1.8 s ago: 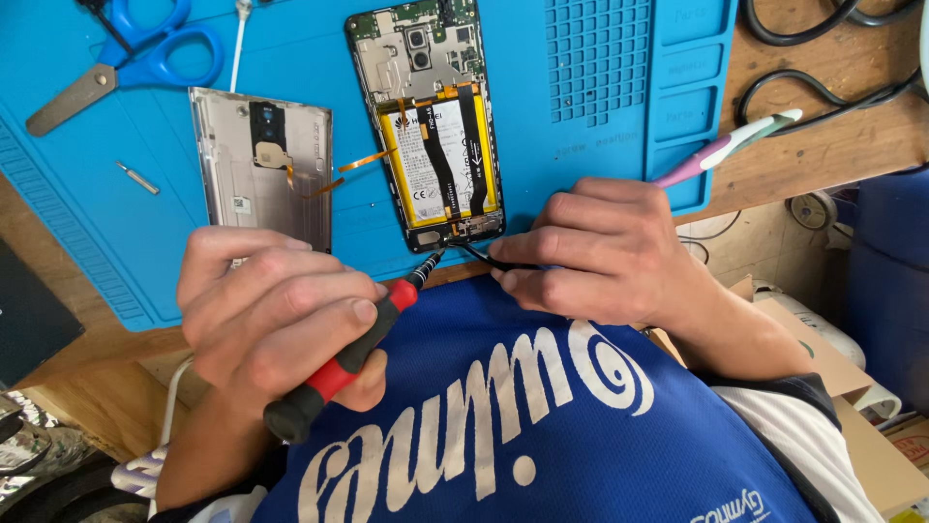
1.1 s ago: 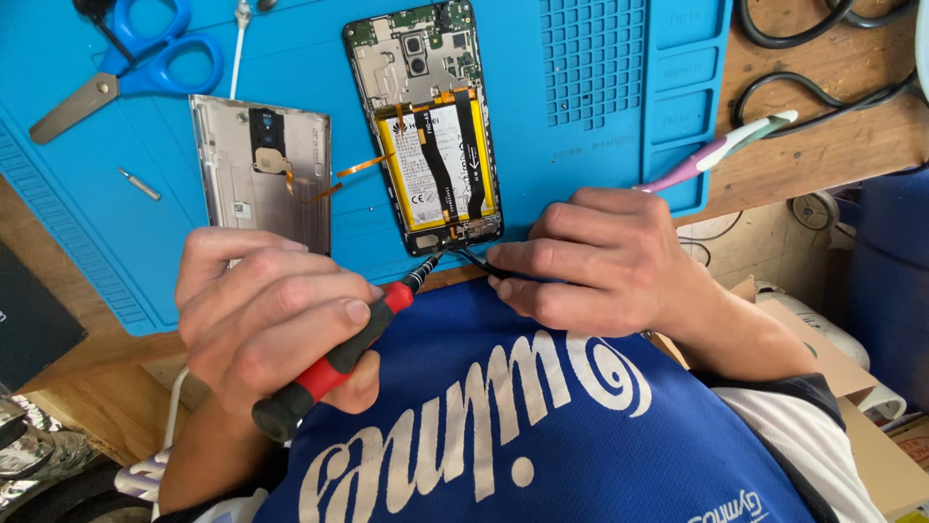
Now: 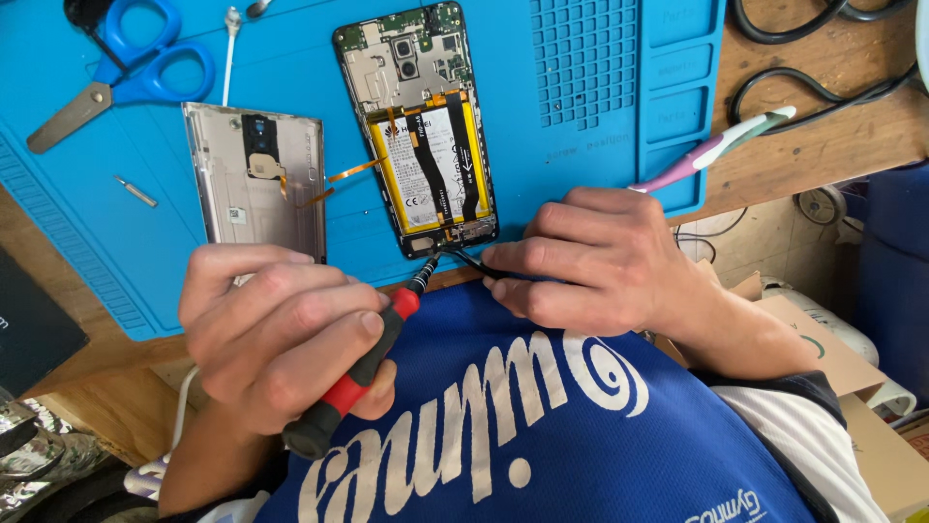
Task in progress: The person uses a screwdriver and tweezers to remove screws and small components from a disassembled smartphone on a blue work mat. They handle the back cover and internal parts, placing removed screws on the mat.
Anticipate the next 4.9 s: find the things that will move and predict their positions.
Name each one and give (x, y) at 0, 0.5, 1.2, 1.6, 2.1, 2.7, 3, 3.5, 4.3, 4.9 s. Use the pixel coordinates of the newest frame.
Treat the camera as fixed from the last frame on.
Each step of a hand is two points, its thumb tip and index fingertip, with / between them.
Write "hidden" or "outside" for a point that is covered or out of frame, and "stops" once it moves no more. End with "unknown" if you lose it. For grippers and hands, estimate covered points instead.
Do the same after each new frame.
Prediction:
red and black screwdriver: (363, 363) (364, 381) (340, 343) (349, 337) (378, 389) (415, 399) (425, 399) (422, 410) (411, 427) (417, 425)
black curved tweezers: (485, 267) (559, 225) (553, 137) (541, 138) (506, 181) stops
left hand: (383, 359)/(369, 321) (388, 368)/(370, 354) (373, 361)/(348, 301) (386, 349)/(359, 294) (392, 400)/(384, 333) (412, 410)/(410, 349) (431, 382)/(405, 335) (403, 413)/(397, 340) (336, 460)/(370, 382) (337, 457)/(375, 384)
right hand: (484, 275)/(516, 291) (571, 246)/(576, 239) (584, 160)/(557, 159) (555, 168)/(550, 154) (526, 271)/(536, 244) (475, 426)/(443, 445) (458, 430)/(422, 457) (469, 451)/(426, 468) (465, 459)/(425, 478) (475, 449)/(426, 483)

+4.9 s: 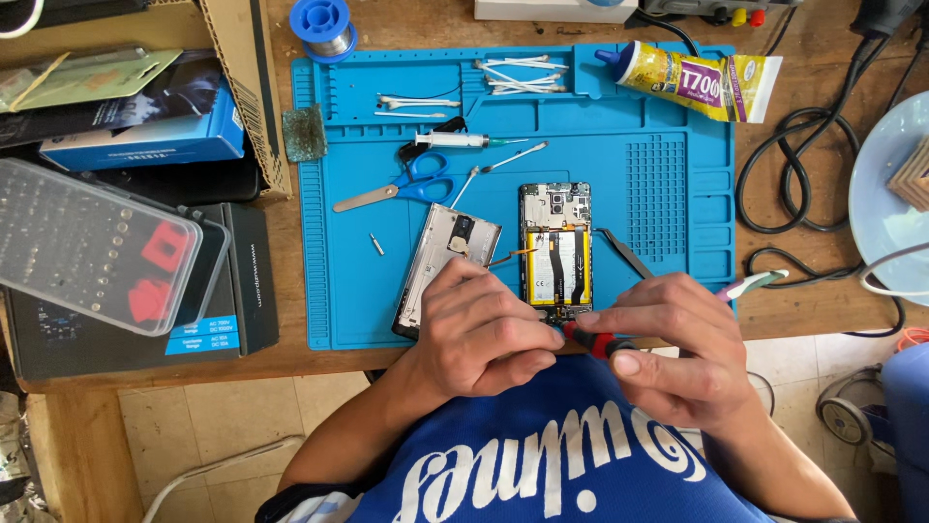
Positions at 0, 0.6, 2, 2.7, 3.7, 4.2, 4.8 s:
red and black screwdriver: (599, 343) (602, 331) (607, 354) (610, 349) (609, 335) (599, 339) (732, 303)
left hand: (551, 355)/(561, 335) (514, 344)/(524, 331) (623, 372)/(597, 329) (596, 350)/(618, 327) (611, 353)/(603, 328) (625, 339)/(606, 313) (602, 330)/(605, 320)
right hand: (628, 370)/(615, 359) (640, 350)/(633, 345) (610, 381)/(638, 368) (615, 373)/(634, 359) (644, 356)/(636, 350) (639, 376)/(611, 336) (706, 306)/(715, 271)

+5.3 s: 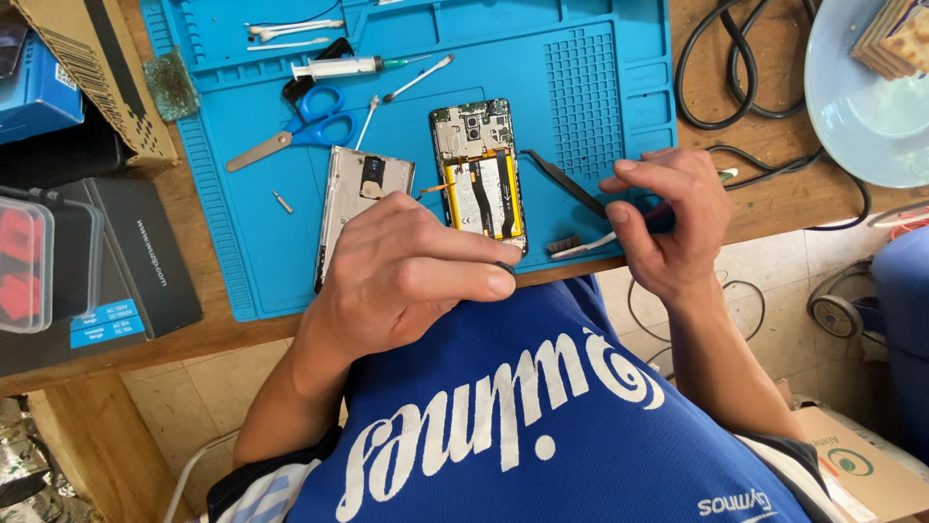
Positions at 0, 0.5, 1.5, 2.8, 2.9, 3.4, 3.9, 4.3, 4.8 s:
red and black screwdriver: (656, 215) (654, 219) (649, 220) (505, 276) (512, 285) (496, 281) (486, 298) (472, 283) (505, 279)
left hand: (475, 281)/(500, 279) (488, 276)/(490, 267) (524, 275)/(510, 253) (389, 256)/(365, 221) (386, 255)/(365, 229) (392, 232)/(384, 229) (445, 257)/(446, 257) (439, 261)/(436, 257) (441, 253)/(434, 251)
right hand: (618, 202)/(622, 172) (610, 196)/(614, 173) (603, 197)/(604, 180) (516, 299)/(498, 291) (500, 298)/(498, 307) (487, 305)/(493, 291) (464, 309)/(472, 324) (492, 299)/(518, 298) (476, 314)/(558, 269)

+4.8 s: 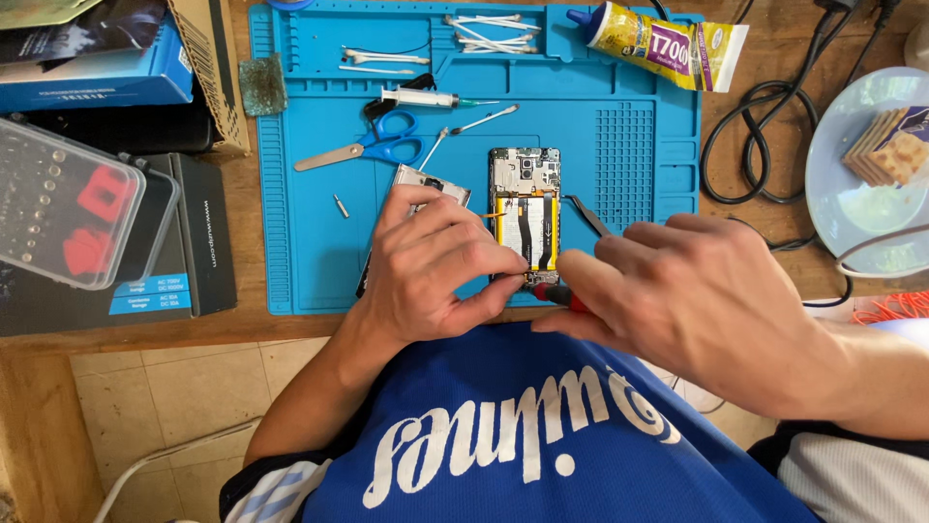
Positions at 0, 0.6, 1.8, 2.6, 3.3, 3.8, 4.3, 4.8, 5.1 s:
red and black screwdriver: (569, 298) (538, 293) (543, 284) (550, 283) (572, 281) (663, 271) (624, 283) stops
left hand: (523, 264)/(516, 262) (520, 249)/(510, 253) (517, 244)/(510, 243) (517, 241)/(512, 243) (517, 238)/(514, 244) (522, 281)/(515, 282) (515, 285)/(514, 281) (514, 289)/(526, 281) (514, 289)/(527, 280)
right hand: (538, 326)/(620, 295) (524, 322)/(588, 287) (576, 277)/(603, 294) (537, 306)/(614, 279) (539, 302)/(633, 272) (656, 283)/(681, 259) (617, 284)/(630, 285) stops

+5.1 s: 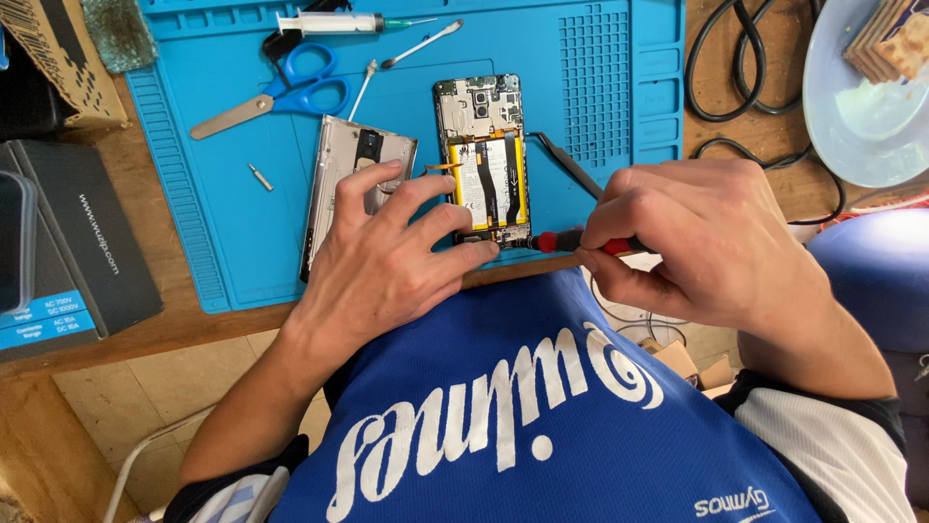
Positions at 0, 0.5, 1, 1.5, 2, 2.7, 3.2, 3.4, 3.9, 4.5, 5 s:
red and black screwdriver: (592, 241) (564, 254) (525, 255) (560, 260) (530, 252) (560, 255) (529, 257) (556, 261) (662, 199) (709, 199) (758, 211)
left hand: (477, 254)/(489, 245) (468, 269)/(492, 244) (472, 266)/(489, 249) (472, 257)/(489, 251) (472, 262)/(490, 249) (467, 255)/(489, 252) (474, 266)/(491, 248) (473, 259)/(487, 250) (469, 262)/(502, 240) (473, 238)/(526, 224) (506, 235)/(535, 223)
right hand: (586, 241)/(602, 237) (578, 267)/(594, 249) (573, 249)/(586, 260) (532, 284)/(596, 236) (548, 268)/(577, 247) (546, 278)/(555, 214) (553, 268)/(576, 262) (511, 284)/(624, 258) (667, 213)/(690, 198) (700, 218)/(740, 193) (777, 232)/(800, 195)

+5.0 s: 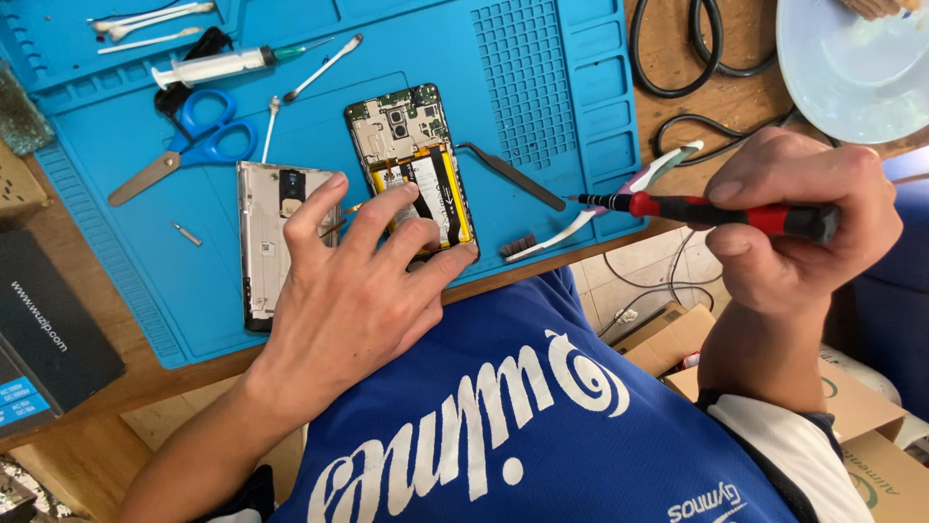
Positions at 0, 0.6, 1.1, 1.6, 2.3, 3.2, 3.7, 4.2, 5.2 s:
red and black screwdriver: (700, 212) (554, 311) (437, 376) (440, 384) (432, 402) (325, 330) (329, 319) (332, 313) (332, 321)
black curved tweezers: (515, 176) (515, 176) (511, 171) (509, 172) (521, 170) (591, 157) (579, 158) (573, 162) (577, 181)
silver phone back cover: (282, 232) (282, 232) (290, 263) (284, 267) (281, 267) (344, 192) stops
left hand: (434, 262)/(461, 247) (517, 269)/(516, 257) (456, 333)/(463, 295) (455, 339)/(462, 297) (456, 348)/(459, 314) (405, 272)/(410, 239) (399, 263)/(409, 231) stops
right hand: (718, 240)/(750, 187) (530, 365)/(543, 298) (523, 194)/(549, 181) (524, 194)/(539, 180) (539, 205)/(501, 184) (600, 163)/(610, 148) (585, 153)/(588, 146) (570, 156)/(575, 149) (599, 177)/(609, 165)

